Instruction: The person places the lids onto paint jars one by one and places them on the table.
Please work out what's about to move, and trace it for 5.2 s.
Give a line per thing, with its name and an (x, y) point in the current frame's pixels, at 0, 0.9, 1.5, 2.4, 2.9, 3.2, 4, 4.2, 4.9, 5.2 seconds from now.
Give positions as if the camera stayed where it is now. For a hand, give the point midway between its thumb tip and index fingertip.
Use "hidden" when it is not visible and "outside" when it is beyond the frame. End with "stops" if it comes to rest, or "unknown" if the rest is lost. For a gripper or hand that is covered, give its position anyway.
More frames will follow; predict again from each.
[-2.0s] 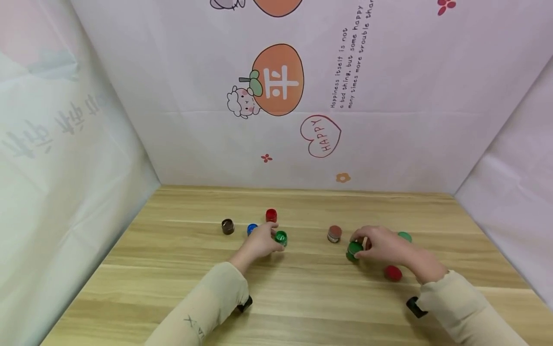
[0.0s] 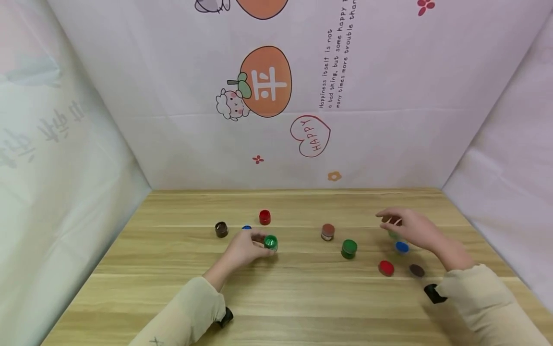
bright green paint jar: (270, 243) (269, 249) (273, 248) (285, 248) (289, 250) (292, 253) (296, 256) stops
light green lid: (394, 234) (393, 232) (391, 228) (354, 224) (330, 236) (314, 243) (299, 252) stops
left hand: (279, 247) (276, 252) (280, 251) (291, 250) (295, 253) (298, 255) (302, 258) stops
right hand: (382, 222) (396, 233) (392, 229) (356, 228) (332, 239) (316, 247) (301, 256) stops

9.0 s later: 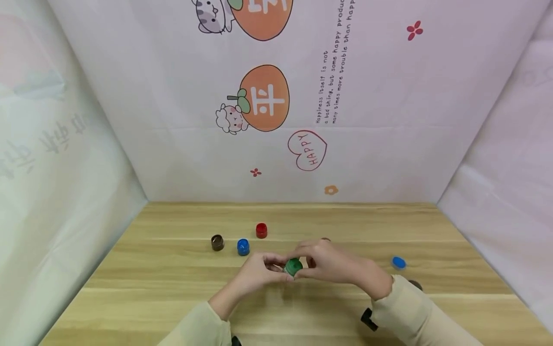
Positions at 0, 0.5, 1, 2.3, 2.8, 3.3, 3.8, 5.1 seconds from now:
bright green paint jar: (293, 268) (292, 267) (292, 268) (292, 266) (290, 259) (294, 255) (318, 262) (348, 285)
light green lid: (294, 266) (293, 264) (293, 265) (292, 263) (292, 256) (296, 251) (319, 259) (349, 282)
left hand: (297, 270) (296, 269) (295, 269) (297, 268) (296, 261) (294, 255) (259, 239) (222, 239)
right hand: (294, 270) (294, 268) (295, 268) (294, 266) (293, 259) (296, 253) (318, 261) (348, 286)

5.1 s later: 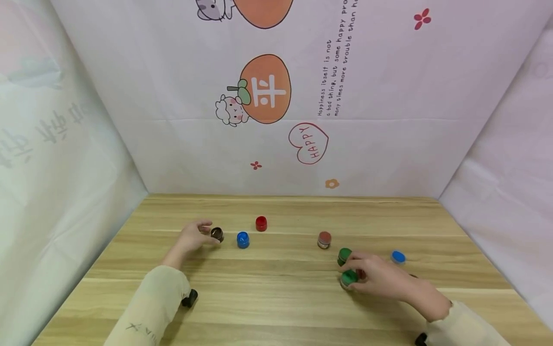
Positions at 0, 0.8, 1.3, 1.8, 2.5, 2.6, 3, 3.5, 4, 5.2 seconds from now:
dark brown paint jar: (217, 235) (216, 234) (210, 230) (210, 233) (223, 238) (226, 239) (238, 242) (258, 246) (270, 250) (279, 257)
dark brown lid: (414, 281) (414, 281) (414, 281) (414, 281) (413, 280) (412, 280) (402, 265) (370, 257) (345, 249) (283, 250)
left hand: (222, 233) (223, 236) (218, 233) (219, 234) (230, 241) (232, 242) (245, 244) (264, 247) (277, 252) (285, 258)
right hand: (348, 280) (351, 279) (368, 261) (399, 268) (413, 283) (413, 281) (404, 268) (371, 261) (347, 251) (287, 255)

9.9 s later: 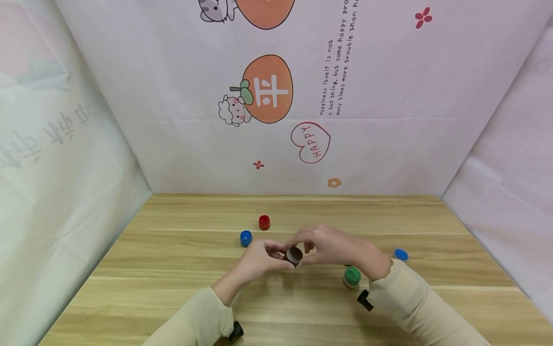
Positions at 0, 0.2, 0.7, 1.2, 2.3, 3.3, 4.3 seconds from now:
dark brown paint jar: (294, 257) (293, 257) (293, 257) (293, 257) (293, 256) (290, 254) (285, 272)
dark brown lid: (295, 254) (295, 253) (295, 254) (295, 254) (295, 253) (292, 251) (286, 269)
left hand: (298, 259) (298, 257) (299, 258) (299, 258) (299, 258) (298, 256) (291, 275)
right hand: (297, 258) (297, 258) (298, 257) (298, 259) (298, 258) (317, 245) (390, 247)

